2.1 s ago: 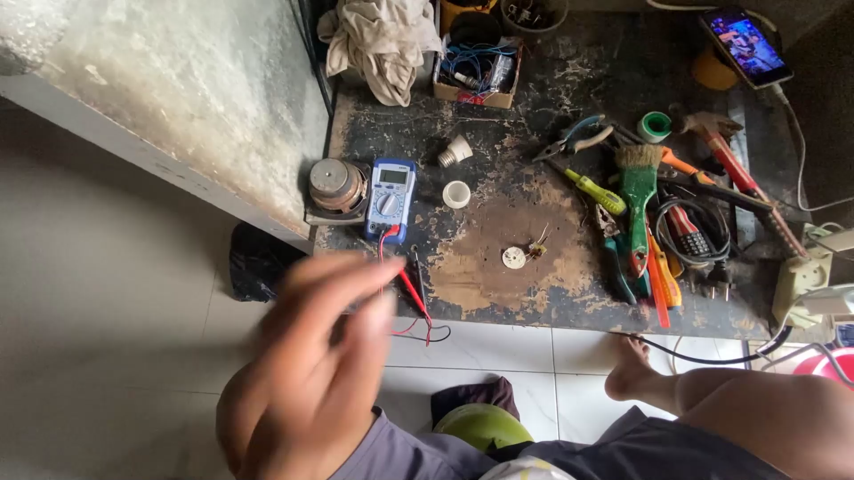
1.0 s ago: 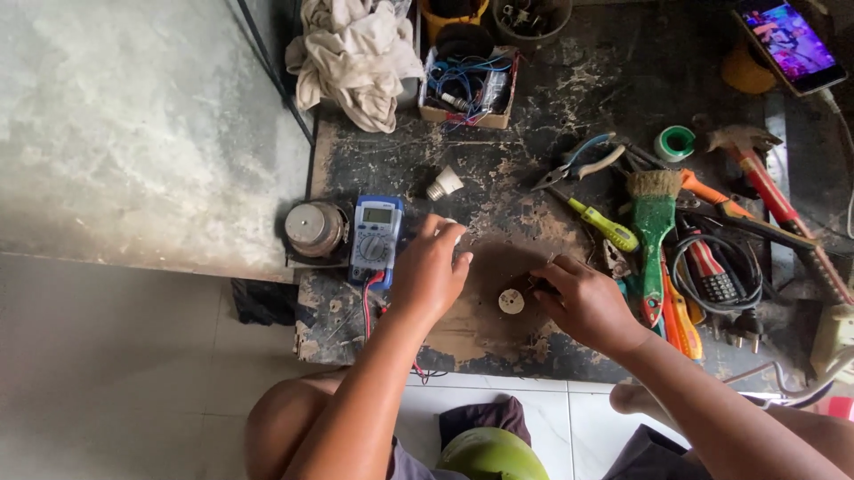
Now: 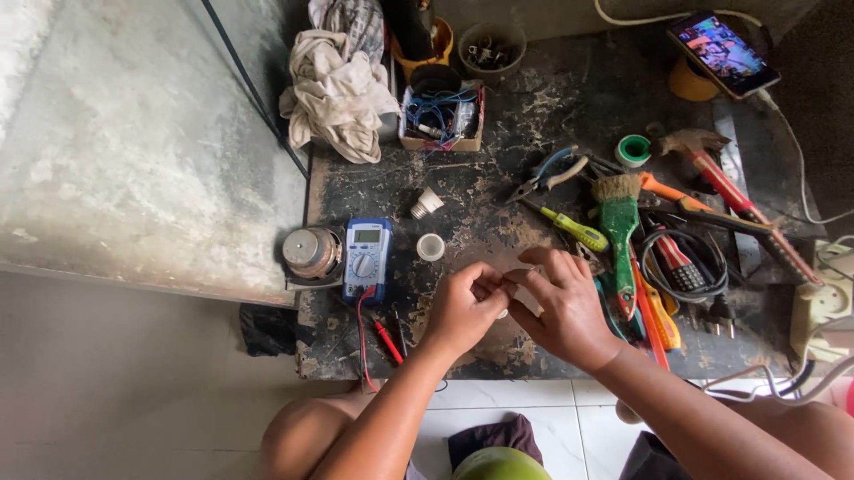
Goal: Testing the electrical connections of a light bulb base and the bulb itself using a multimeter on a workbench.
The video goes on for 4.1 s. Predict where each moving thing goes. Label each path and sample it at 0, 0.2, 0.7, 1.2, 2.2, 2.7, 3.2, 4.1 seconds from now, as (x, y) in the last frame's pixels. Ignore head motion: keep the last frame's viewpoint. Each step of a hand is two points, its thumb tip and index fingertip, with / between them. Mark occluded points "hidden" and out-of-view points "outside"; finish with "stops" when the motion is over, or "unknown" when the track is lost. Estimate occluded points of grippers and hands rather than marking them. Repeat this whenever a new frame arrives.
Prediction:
small circuit board with wire leads: (507, 281) (506, 275) (507, 272) (500, 283) (466, 262) (449, 258) (452, 250) (442, 244)
small clear plastic bag: (463, 117) (463, 117) (463, 117) (463, 117) (463, 117) (479, 101) (495, 85) (470, 85)
left hand: (505, 293)/(506, 285) (503, 282)/(504, 277) (500, 285)/(502, 273) (501, 292)/(504, 282) (481, 273)/(476, 270) (472, 271)/(466, 267) (476, 271)/(470, 264) (466, 259)/(459, 262)
right hand: (507, 298)/(509, 279) (517, 293)/(515, 266) (524, 277)/(517, 269) (514, 285)/(509, 279) (525, 235)/(520, 220) (476, 118)/(479, 109) (492, 92)/(498, 100) (494, 106)/(490, 76)

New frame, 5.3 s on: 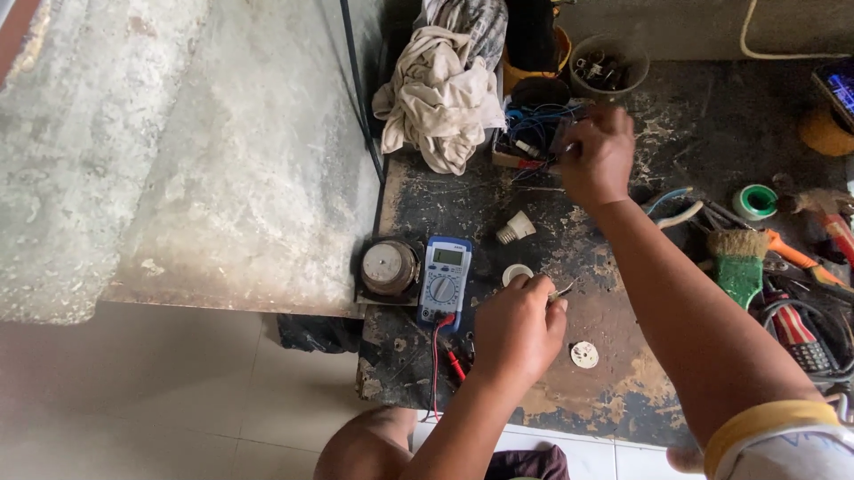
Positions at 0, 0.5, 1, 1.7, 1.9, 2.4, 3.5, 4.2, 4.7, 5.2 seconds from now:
small circuit board with wire leads: (555, 296) (556, 296) (558, 296) (553, 285) (557, 287) (589, 299) (612, 328) (624, 344) (608, 335) (602, 321)
small clear plastic bag: (566, 137) (571, 128) (571, 119) (568, 128) stops
green paintbrush: (739, 271) (739, 271) (739, 271) (739, 271) (739, 271) (739, 271) (739, 271) (739, 271) (739, 271) (720, 265)
left hand: (560, 310)/(549, 301) (559, 302)/(548, 305) (560, 303)/(550, 307) (547, 294)/(542, 287) (553, 295)/(543, 289) (589, 311)/(570, 303) (597, 327)/(591, 324) (595, 343)/(599, 344) (583, 335)/(586, 337) (583, 329)/(578, 323)
right hand: (564, 152)/(567, 147) (585, 154)/(570, 136) (571, 154)/(553, 147) (555, 225)/(547, 212) (573, 287)/(562, 275) (603, 344)/(597, 314) (611, 339)/(603, 324) (626, 337)/(621, 330) (698, 305)/(686, 294) (732, 329)/(704, 293)

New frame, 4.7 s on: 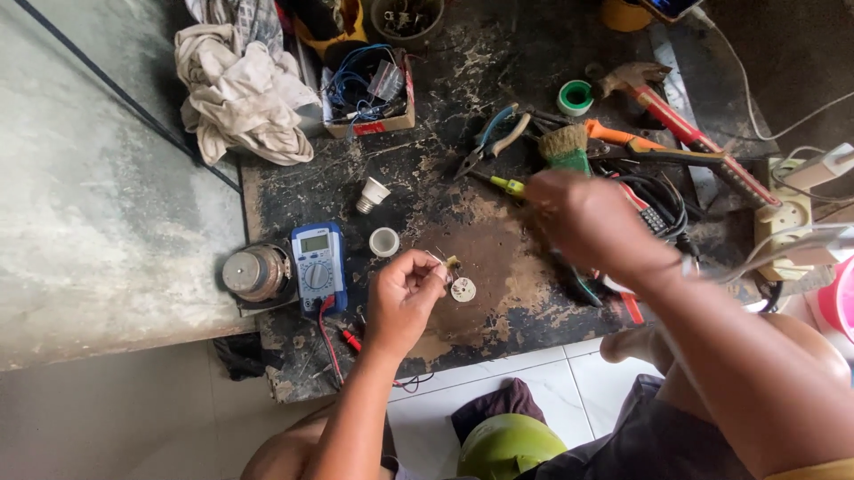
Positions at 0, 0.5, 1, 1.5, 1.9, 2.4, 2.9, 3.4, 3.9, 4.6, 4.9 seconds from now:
white bulb housing with screw base: (372, 195) (372, 195) (372, 195) (372, 195) (372, 195) (372, 193) (419, 226) (405, 252) (430, 242) (454, 253) (454, 254)
green paintbrush: (567, 156) (562, 163) (563, 168) (552, 160) (553, 163) (553, 178) (550, 175) (541, 177) (523, 177) stops
left hand: (440, 271)/(444, 271) (436, 265)/(434, 261) (433, 263)/(434, 260) (432, 272)/(433, 275) (386, 227)/(378, 221) (382, 202)/(366, 174) (414, 238)/(419, 200) (395, 262)/(397, 231) (431, 263)/(423, 221) (445, 263)/(459, 229) (445, 264)/(456, 229)
right hand: (534, 208)/(523, 201) (588, 219)/(559, 194) (571, 253)/(549, 206) (549, 232)/(538, 193) (557, 226)/(539, 198) (575, 244)/(536, 225) (560, 234)/(531, 220) (550, 215)/(526, 196) (485, 245)/(478, 230) (448, 275)/(425, 246) (447, 273)/(427, 253)

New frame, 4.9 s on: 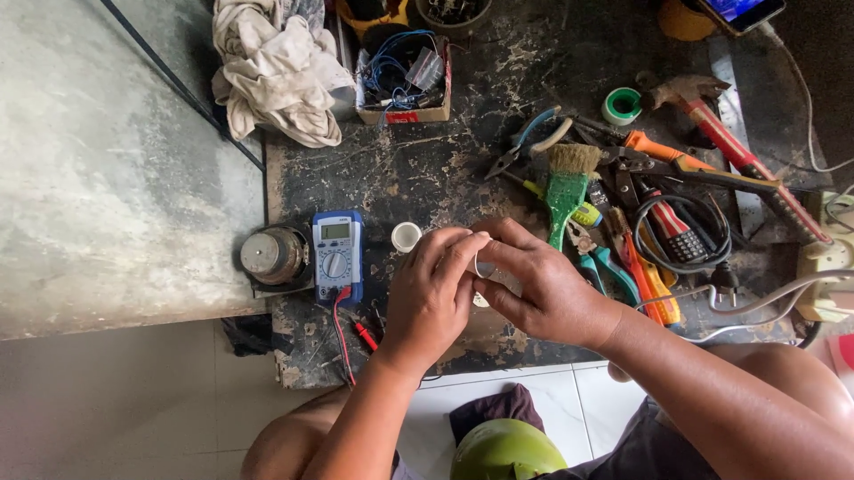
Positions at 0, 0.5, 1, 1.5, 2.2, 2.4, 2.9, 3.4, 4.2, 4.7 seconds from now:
white bulb housing with screw base: (483, 260) (490, 235) (495, 233) (507, 230) (489, 241) (489, 242) (505, 230) (508, 233) (494, 234) (486, 247)
frosted white bulb dome: (406, 237) (406, 237) (408, 236) (462, 227) (439, 239) (430, 253) hidden hidden (416, 250) (438, 254)
round white LED disc: (480, 300) (480, 300) (480, 300) (480, 300) (480, 300) (480, 300) (485, 294) (486, 300) (457, 241) (480, 249)
left hand: (470, 269)/(488, 234) (432, 250)/(427, 197) (415, 259)/(401, 223) (475, 254)/(462, 203) (427, 239)/(443, 212) (414, 233)/(449, 226) (480, 305)/(475, 289) (477, 303)/(481, 288) (450, 242)/(445, 236) (469, 252)/(457, 243)
right hand: (474, 280)/(456, 256) (491, 262)/(486, 234) (500, 258)/(495, 208) (497, 251)/(502, 203) (479, 260)/(489, 218) (482, 261)/(487, 220) (495, 249)/(497, 207) (503, 250)/(500, 211) (487, 255)/(482, 211) (477, 268)/(470, 229)

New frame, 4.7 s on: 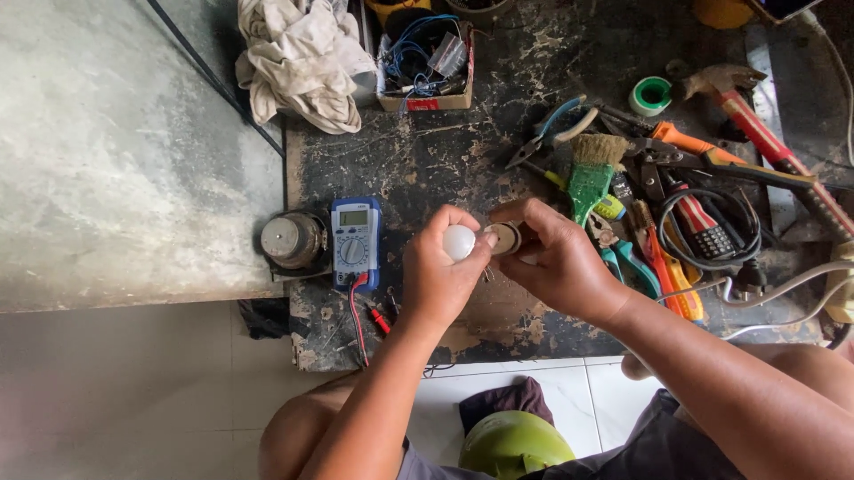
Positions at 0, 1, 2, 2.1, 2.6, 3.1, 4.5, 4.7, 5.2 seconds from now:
white bulb housing with screw base: (507, 237) (499, 230) (498, 227) (497, 229) (485, 223) stops
round white LED disc: (500, 239) (496, 227) (497, 225) (498, 227) (492, 224) stops
left hand: (489, 242)/(477, 232) (496, 241)/(486, 210) (489, 230)/(483, 200) (490, 231)/(488, 197) (493, 238)/(478, 205) (499, 241)/(483, 210) (498, 243)/(489, 205) (492, 241)/(486, 204) (482, 236)/(477, 201)
right hand: (497, 258)/(491, 218) (503, 225)/(492, 206) (503, 223)/(484, 205) (504, 225)/(485, 209) (501, 236)/(503, 220) (495, 234)/(496, 226) (497, 239)/(501, 231) (498, 236)/(505, 225) (501, 226)/(494, 208)

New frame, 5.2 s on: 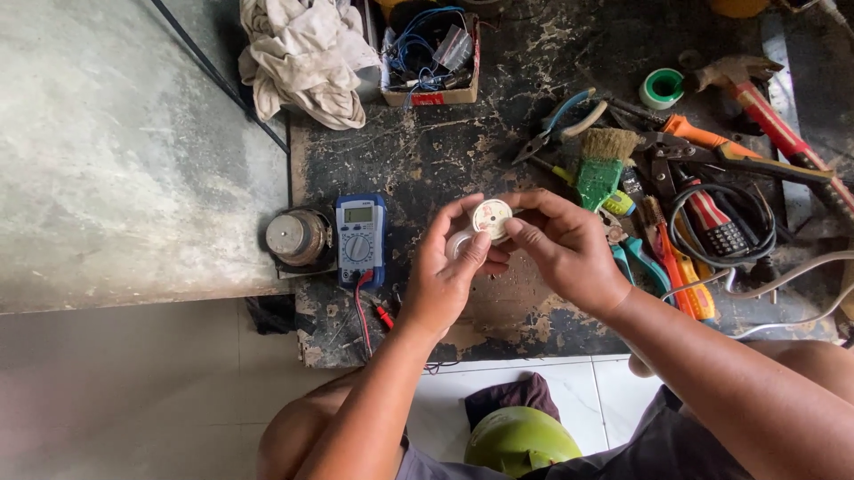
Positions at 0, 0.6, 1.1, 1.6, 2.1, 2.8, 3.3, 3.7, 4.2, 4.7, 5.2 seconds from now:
white bulb housing with screw base: (492, 221) (494, 229) (494, 231) (493, 235) (495, 235) (502, 235) (513, 232) (511, 234) (503, 241) (504, 244) (506, 255)
frosted white bulb dome: (459, 245) (458, 249) (456, 249) (455, 249) (457, 249) (460, 230) (479, 230) (476, 231) (475, 238) (481, 240) (482, 252)
left hand: (487, 231)/(482, 196) (493, 241)/(484, 206) (490, 248)/(484, 210) (488, 247)/(488, 211) (490, 245)/(491, 210) (464, 232)/(478, 184) (499, 247)/(487, 199) (489, 241)/(486, 197) (476, 235)/(490, 221) (482, 230)/(492, 204) (488, 231)/(503, 224)
right hand: (506, 222)/(499, 203) (508, 223)/(496, 210) (504, 229)/(494, 215) (499, 232)/(488, 218) (487, 242)/(479, 214) (504, 254)/(499, 216) (502, 244)/(497, 210) (496, 248)/(495, 211) (490, 261)/(490, 224) (497, 265)/(497, 229) (500, 266)/(508, 246)

